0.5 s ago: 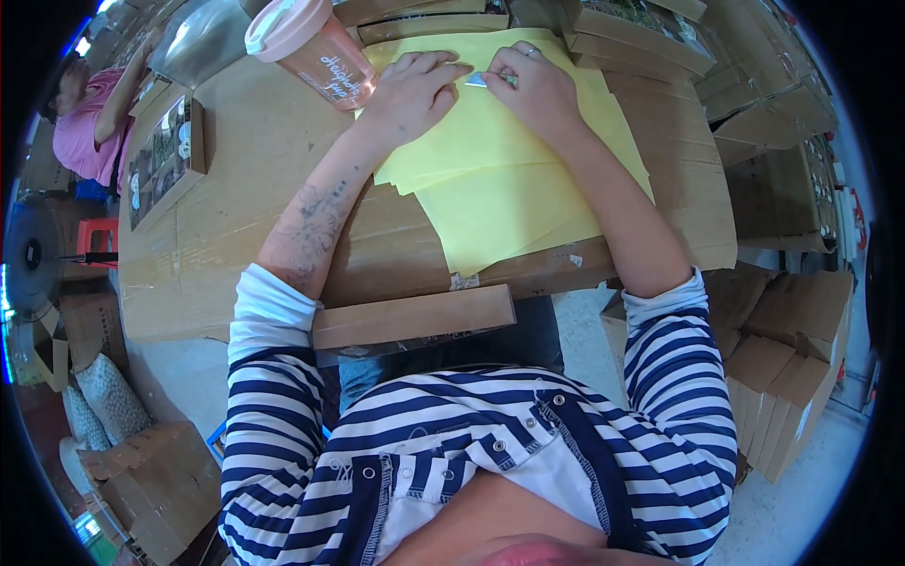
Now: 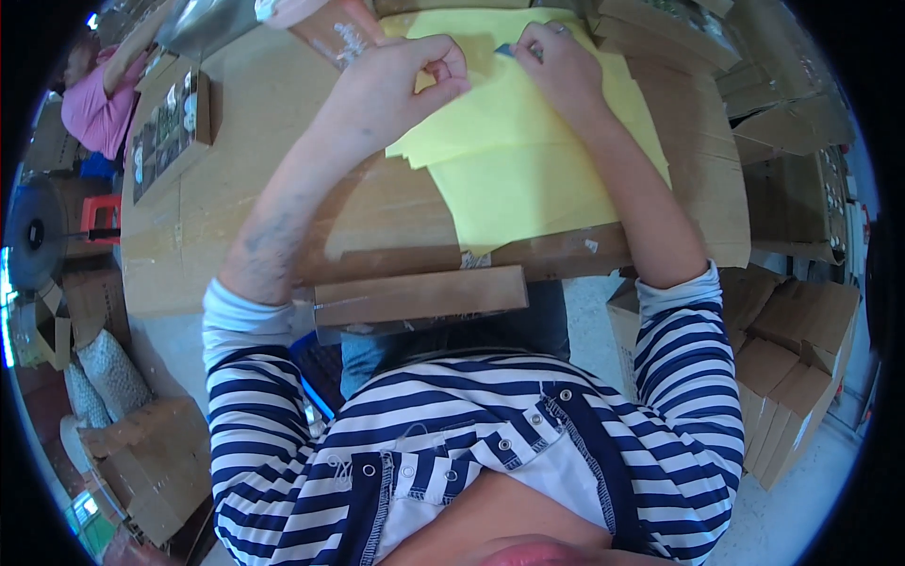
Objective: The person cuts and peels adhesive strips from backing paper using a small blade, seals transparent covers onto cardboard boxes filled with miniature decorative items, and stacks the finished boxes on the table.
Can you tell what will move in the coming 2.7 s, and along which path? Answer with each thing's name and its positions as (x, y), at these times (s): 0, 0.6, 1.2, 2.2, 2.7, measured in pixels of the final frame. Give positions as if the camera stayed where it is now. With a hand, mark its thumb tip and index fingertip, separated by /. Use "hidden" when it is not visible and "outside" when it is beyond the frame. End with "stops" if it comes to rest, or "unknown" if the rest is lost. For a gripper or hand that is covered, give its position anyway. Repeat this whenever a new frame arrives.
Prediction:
small metal blade: (505, 51) (507, 50) (506, 49) (505, 28) (499, 27)
clear adhesive strip: (465, 82) (424, 272) (405, 271) hidden hidden
left hand: (459, 92)/(448, 79) (423, 295)/(416, 263) (406, 331)/(408, 271) (404, 331)/(380, 275) (377, 352)/(335, 296)
right hand: (514, 48)/(527, 50) (523, 48)/(534, 47) (522, 48)/(535, 49) (512, 23)/(526, 21) (506, 25)/(520, 25)

